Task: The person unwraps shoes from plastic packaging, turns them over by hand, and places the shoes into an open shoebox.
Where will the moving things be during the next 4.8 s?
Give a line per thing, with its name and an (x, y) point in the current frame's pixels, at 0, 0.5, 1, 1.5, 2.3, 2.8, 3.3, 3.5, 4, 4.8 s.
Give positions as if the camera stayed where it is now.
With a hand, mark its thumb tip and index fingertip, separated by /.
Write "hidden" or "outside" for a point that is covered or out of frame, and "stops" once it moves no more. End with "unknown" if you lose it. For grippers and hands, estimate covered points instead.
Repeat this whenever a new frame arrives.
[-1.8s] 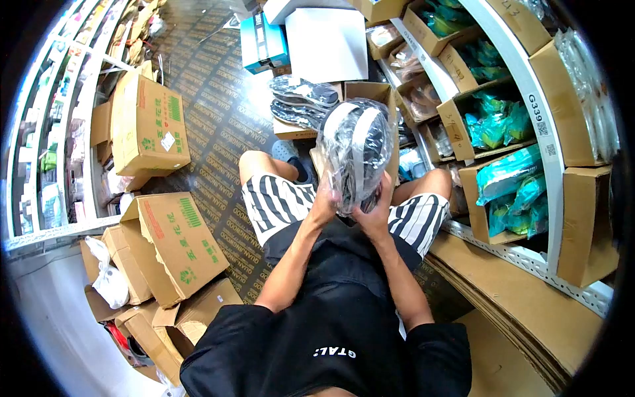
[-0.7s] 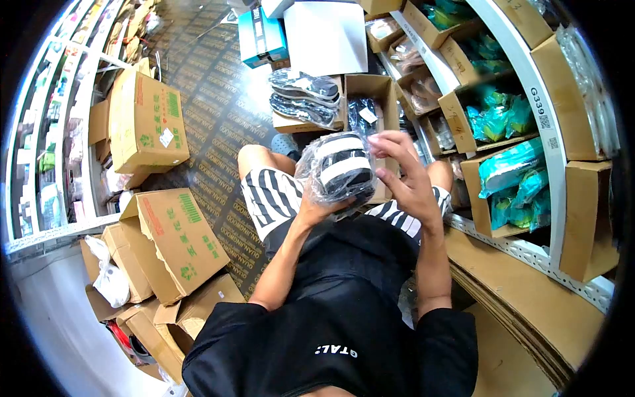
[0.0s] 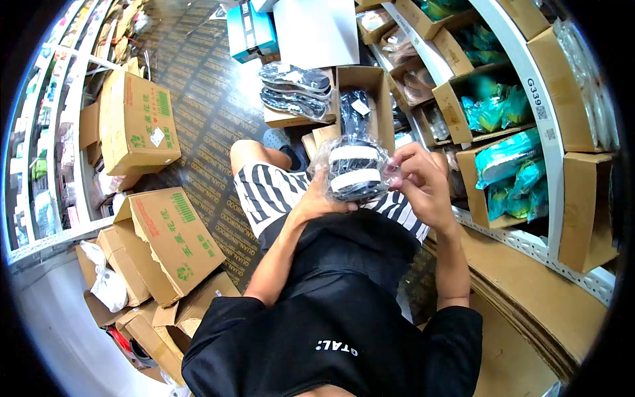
black shoes in clear plastic bag: (354, 171) (349, 172) (349, 172) (348, 175) (364, 205) (367, 226) (359, 235) (358, 236) (356, 231) (348, 232)
left hand: (354, 208)/(351, 167) (354, 210)/(338, 147) (357, 199)/(336, 146) (350, 220)/(333, 145) (348, 201)/(343, 196) (350, 254)/(337, 245) (342, 273)/(332, 261) (342, 276)/(333, 265) (340, 270)/(330, 261) (322, 248)/(328, 246)
right hand: (393, 181)/(402, 178) (392, 188)/(400, 186) (368, 195)/(378, 187) (378, 189)/(388, 188) (402, 202)/(407, 202) (400, 244)/(405, 242) (388, 261)/(392, 258) (389, 264)/(385, 260) (385, 268)/(390, 266) (375, 252)/(378, 258)

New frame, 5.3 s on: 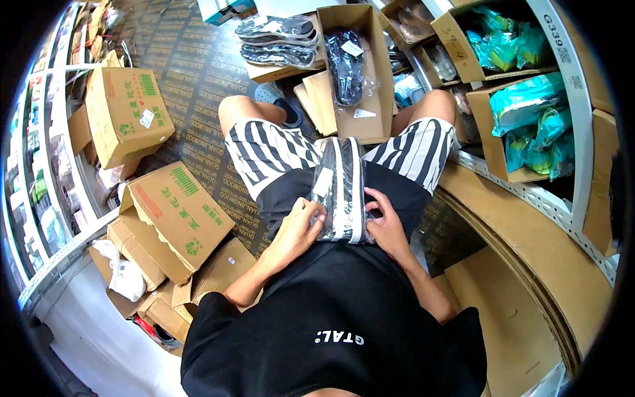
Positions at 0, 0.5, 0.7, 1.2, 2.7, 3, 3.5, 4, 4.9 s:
black shoes in clear plastic bag: (341, 191) (338, 188) (335, 188) (334, 171) (373, 115) (376, 101) (351, 57) (344, 53) (344, 57)
left hand: (318, 221)/(323, 213) (321, 215)/(320, 202) (319, 219)/(318, 201) (324, 209)/(322, 189) (375, 177)/(350, 120) (382, 158)/(354, 106) (357, 105)/(334, 79) (344, 97)/(346, 74) (339, 85)/(344, 69)
right hand: (368, 226)/(366, 192) (361, 211)/(363, 186) (357, 215)/(356, 188) (357, 199)/(348, 183) (375, 140)/(373, 130) (376, 125)/(375, 118) (352, 68)/(353, 70) (342, 67)/(357, 72) (349, 74)/(358, 68)

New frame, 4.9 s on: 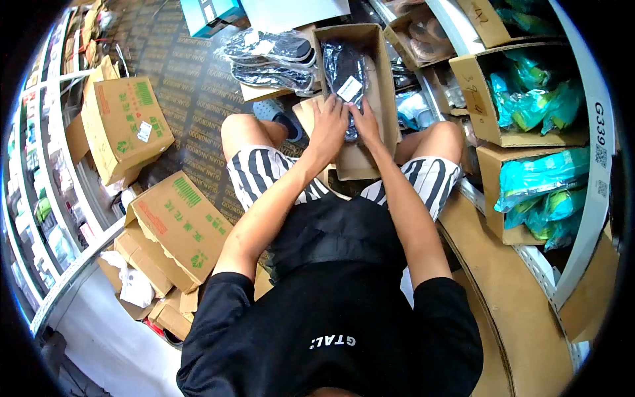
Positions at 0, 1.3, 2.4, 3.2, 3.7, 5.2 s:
black shoes in clear plastic bag: (270, 48) (270, 48) (251, 50) (255, 47) (259, 51) (298, 143)
left hand: (339, 123)/(345, 103) (340, 122)/(312, 89) (225, 118)/(225, 113) (259, 81)/(259, 78) (263, 65)/(274, 68) (292, 185)/(300, 162)
right hand: (351, 104)/(361, 94) (338, 96)/(368, 80) (279, 68)/(283, 31) (277, 63)/(292, 41) (270, 67)/(294, 48) (345, 185)/(344, 168)

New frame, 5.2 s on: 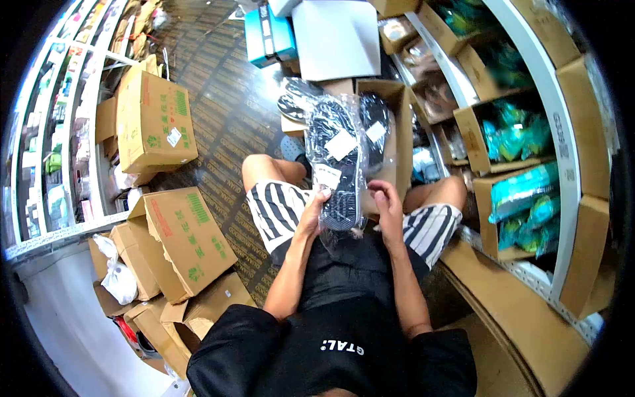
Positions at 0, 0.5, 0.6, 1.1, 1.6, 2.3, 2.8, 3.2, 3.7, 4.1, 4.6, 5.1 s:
black shoes in clear plastic bag: (337, 161) (360, 199) (360, 199) (366, 199) (371, 210) (365, 219) (347, 222) (342, 204) (359, 217) (365, 223) (361, 224) (373, 198)
left hand: (328, 193)/(334, 179) (343, 232)/(345, 209) (343, 232)/(344, 209) (350, 234)/(342, 203) (359, 189)/(341, 154) (322, 171)/(335, 163) (340, 200)/(340, 189) (316, 186)/(312, 177) (306, 175)/(321, 173) (314, 174)/(343, 169) (315, 206)/(325, 187) (309, 209)/(319, 198)
right hand: (373, 193)/(372, 183) (386, 201)/(390, 205) (386, 204)/(390, 208) (419, 211)/(399, 188) (358, 235)/(376, 202) (375, 234)/(380, 206) (361, 248)/(369, 215) (377, 248)/(384, 216) (412, 245)/(412, 210) (416, 246)/(416, 211) (441, 237)/(422, 206) (416, 269)/(406, 206)

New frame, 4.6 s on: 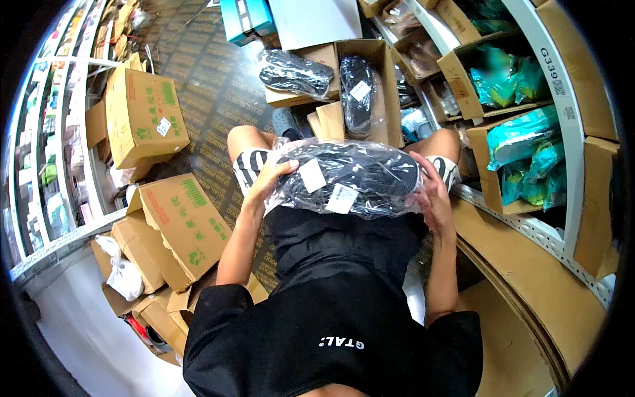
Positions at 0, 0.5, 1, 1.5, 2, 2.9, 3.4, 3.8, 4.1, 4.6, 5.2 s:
black shoes in clear plastic bag: (347, 179) (360, 152) (376, 166) (344, 192) (343, 186) (341, 186) (342, 183) (342, 187) stops
left hand: (297, 165)/(307, 146) (293, 171)/(305, 160) (293, 188)/(303, 145) (322, 159)/(336, 136) (312, 145)/(323, 133) (326, 143)/(334, 137) (313, 137)/(320, 131) (297, 147)/(310, 151) (285, 149)/(298, 158) (280, 141)/(302, 158) (286, 134)/(310, 153)
right hand: (435, 183)/(411, 155) (409, 219)/(394, 156) (394, 170)/(392, 141) (360, 189)/(367, 157) (384, 160)/(373, 154) (381, 161)/(375, 144) (386, 151)/(377, 137) (385, 166)/(377, 158) (383, 168)/(380, 177) (376, 171)/(371, 184) (350, 192)/(374, 176)

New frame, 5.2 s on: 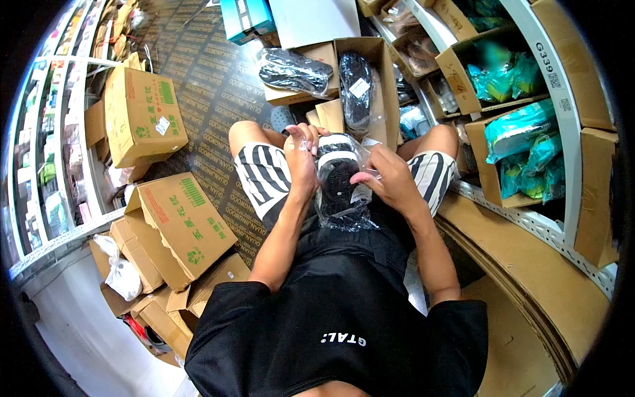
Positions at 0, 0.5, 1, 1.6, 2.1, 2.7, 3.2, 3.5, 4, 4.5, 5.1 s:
black shoes in clear plastic bag: (340, 180) (343, 177) (344, 175) (345, 177) (348, 176) (353, 178) (374, 101) (338, 120) (333, 138) (349, 153) (331, 177)
left hand: (288, 126)/(311, 146) (282, 127)/(314, 130) (334, 150)/(335, 135) (318, 149)/(325, 146) (350, 153)/(333, 146) (360, 149)/(356, 139) (326, 144)/(321, 127) (364, 139)/(362, 131) (346, 164)/(342, 149) (347, 180)/(336, 158) (322, 133)/(326, 132)
right hand: (352, 184)/(375, 169) (359, 165)/(378, 156) (365, 165)/(359, 156) (366, 162)/(358, 162) (359, 161)/(361, 125) (362, 162)/(359, 135) (428, 131)/(421, 122) (381, 159)/(374, 149) (397, 167)/(389, 146) (344, 195)/(352, 164) (334, 200)/(344, 169)

